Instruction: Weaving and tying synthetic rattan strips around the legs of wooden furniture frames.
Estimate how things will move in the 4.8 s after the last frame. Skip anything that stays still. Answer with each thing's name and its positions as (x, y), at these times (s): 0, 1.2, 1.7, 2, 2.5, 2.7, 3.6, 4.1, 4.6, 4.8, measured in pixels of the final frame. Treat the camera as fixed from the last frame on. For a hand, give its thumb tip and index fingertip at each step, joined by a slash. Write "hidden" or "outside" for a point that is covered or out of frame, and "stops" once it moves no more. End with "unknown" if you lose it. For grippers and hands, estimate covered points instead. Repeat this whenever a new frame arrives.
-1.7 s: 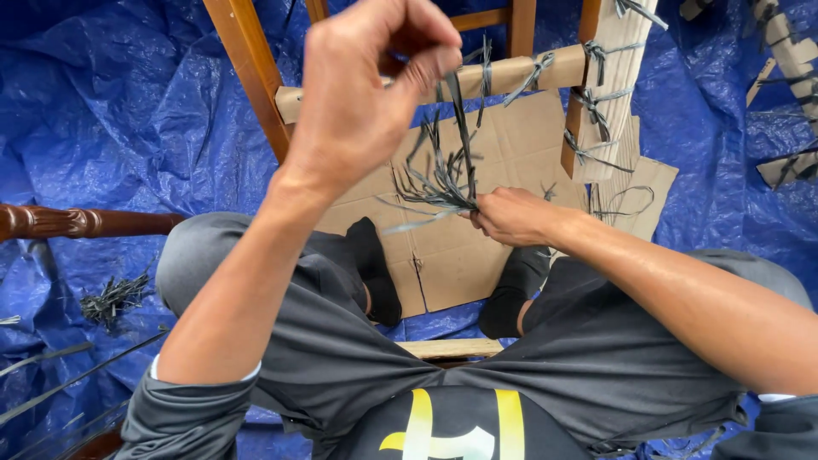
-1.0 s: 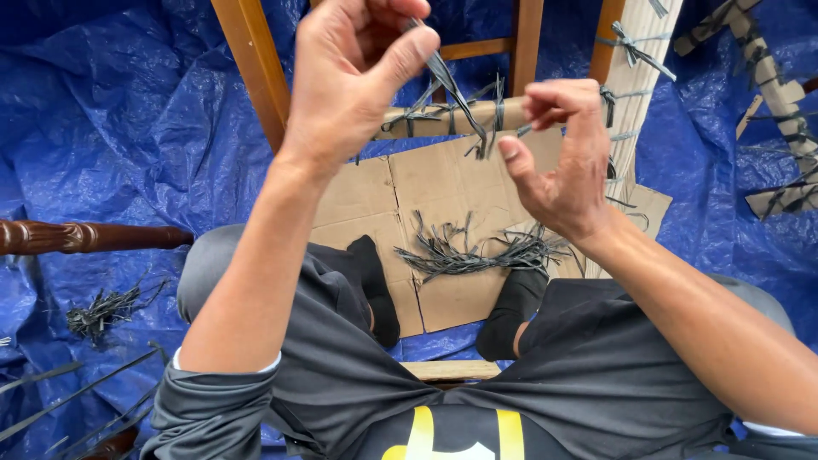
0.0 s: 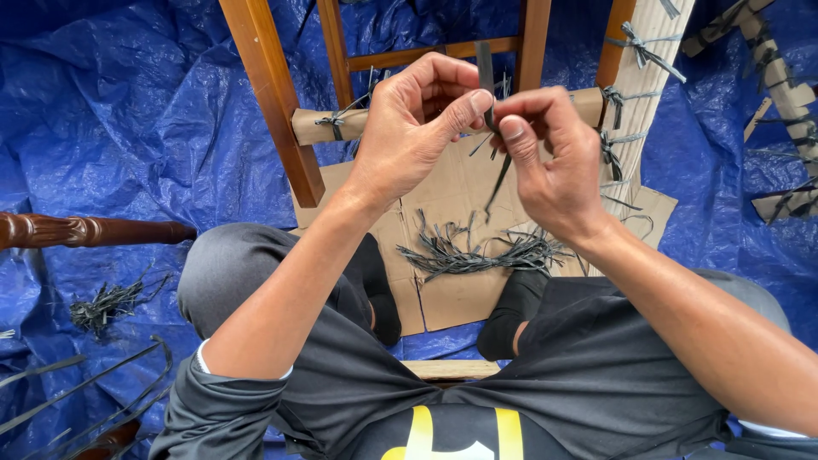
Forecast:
dark gray synthetic strip: (493, 123) (501, 129) (509, 132) (497, 132) (496, 135) (495, 135) (500, 138) (575, 62) (673, 43) (693, 39)
dark gray synthetic strip: hidden hidden hidden hidden hidden hidden hidden (454, 49) (167, 18) (252, 60)
left hand: (488, 111)/(484, 82) (497, 119)/(497, 106) (493, 118)/(490, 114) (488, 116)/(486, 105) (494, 116)/(493, 113) (492, 117)/(492, 114) (497, 121)/(496, 119) (347, 19)/(354, 13) (94, 25)/(115, 21) (24, 62)/(52, 46)
right hand: (498, 124)/(504, 116) (506, 119)/(517, 114) (512, 105)/(523, 94) (498, 120)/(509, 109) (505, 113)/(516, 106) (505, 114)/(515, 108) (511, 113)/(519, 110) (669, 26)/(677, 29) outside/(817, 47) outside/(816, 47)

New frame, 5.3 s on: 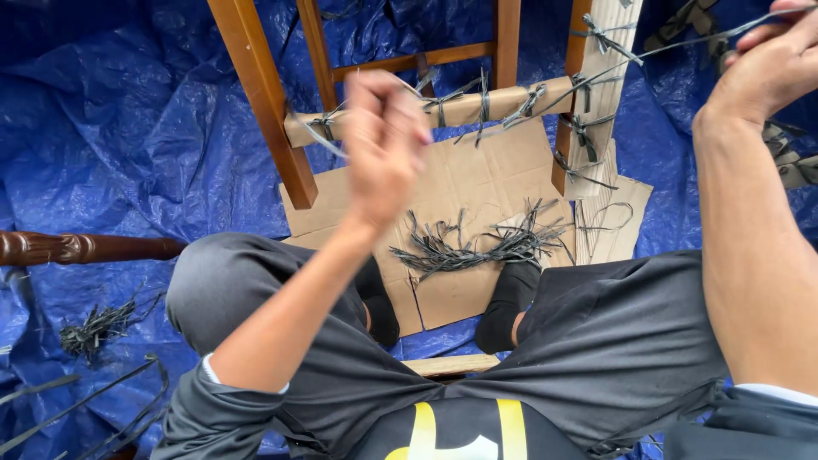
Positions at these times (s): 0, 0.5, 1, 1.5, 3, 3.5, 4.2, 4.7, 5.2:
dark gray synthetic strip: (690, 42) (654, 48) (673, 122) hidden outside outside outside outside outside
dark gray synthetic strip: (335, 143) (466, 277) stops
left hand: (403, 99)/(400, 91) (600, 133)/(597, 60) outside outside outside outside outside outside outside
right hand: outside/(776, 12) outside/(719, 5) outside outside outside outside outside outside outside

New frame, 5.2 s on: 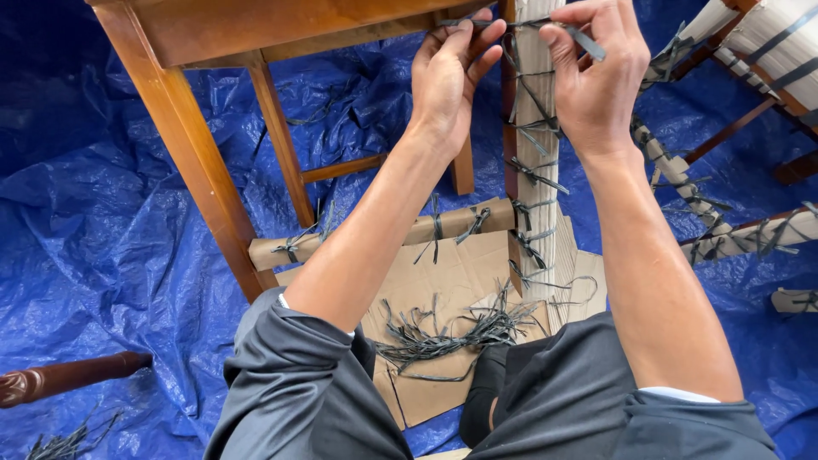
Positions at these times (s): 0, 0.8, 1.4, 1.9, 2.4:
left hand: (460, 25)/(468, 22) (512, 42)/(513, 36) (527, 20)/(511, 21) (511, 22)/(508, 9) (516, 34)/(516, 16)
right hand: (545, 16)/(558, 25) (525, 3)/(529, 6) (529, 2)/(524, 20) (535, 2)/(533, 25) (534, 5)/(533, 18)

